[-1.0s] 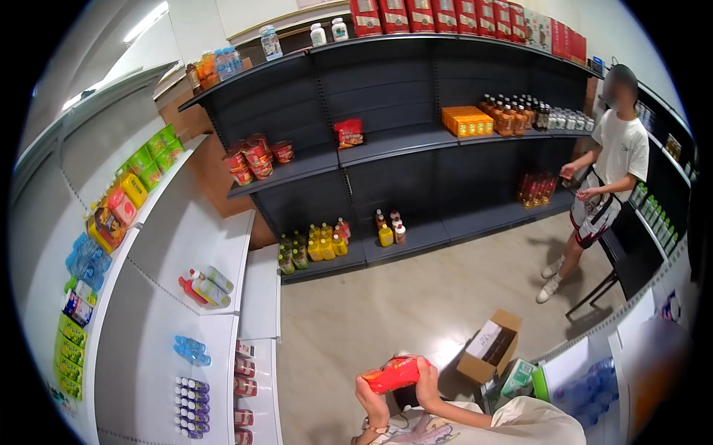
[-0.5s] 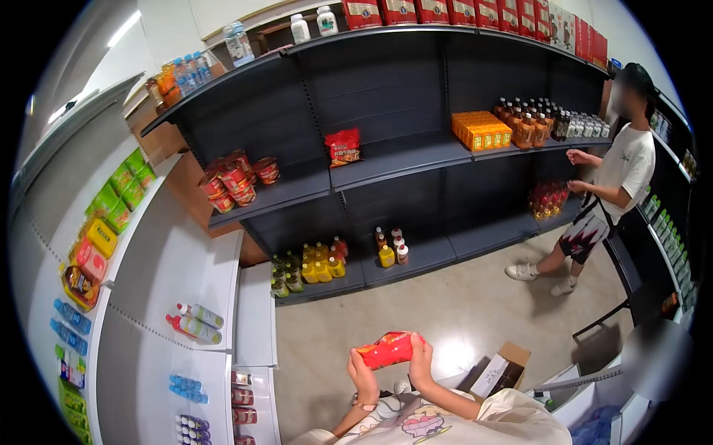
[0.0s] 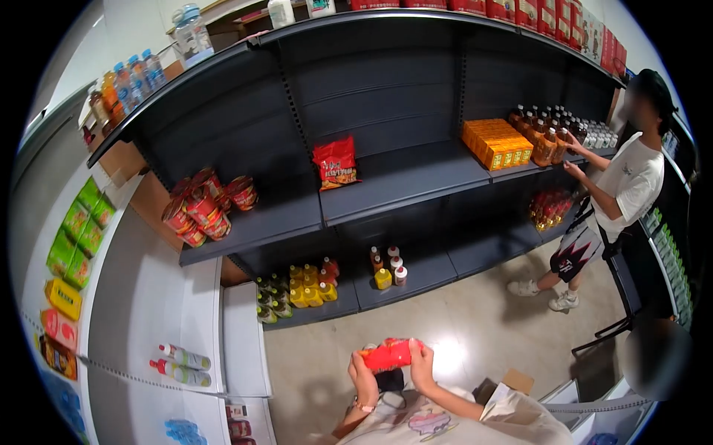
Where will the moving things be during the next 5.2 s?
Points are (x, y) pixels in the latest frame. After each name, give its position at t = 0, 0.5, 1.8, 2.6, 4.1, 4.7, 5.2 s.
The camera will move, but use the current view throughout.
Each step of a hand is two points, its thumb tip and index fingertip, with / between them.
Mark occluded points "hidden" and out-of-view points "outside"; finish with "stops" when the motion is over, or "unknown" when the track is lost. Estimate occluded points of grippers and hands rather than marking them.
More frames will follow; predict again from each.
red instant noodle packet: (388, 355) (351, 216) (330, 170) hidden hidden hidden hidden
left hand: (354, 354)/(370, 353) (353, 232)/(348, 220) (335, 293)/(320, 294) (428, 419)/(427, 417) outside unknown
right hand: (413, 340)/(404, 351) (380, 209)/(370, 214) (316, 236)/(312, 230) (337, 417)/(337, 418) unknown

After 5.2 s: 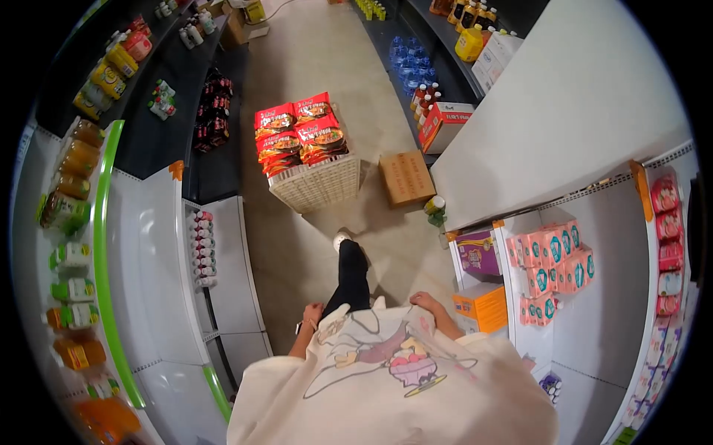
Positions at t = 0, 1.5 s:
left hand: (322, 305)/(321, 306) (317, 139)/(319, 142)
right hand: (412, 301)/(410, 302) (324, 117)/(323, 117)

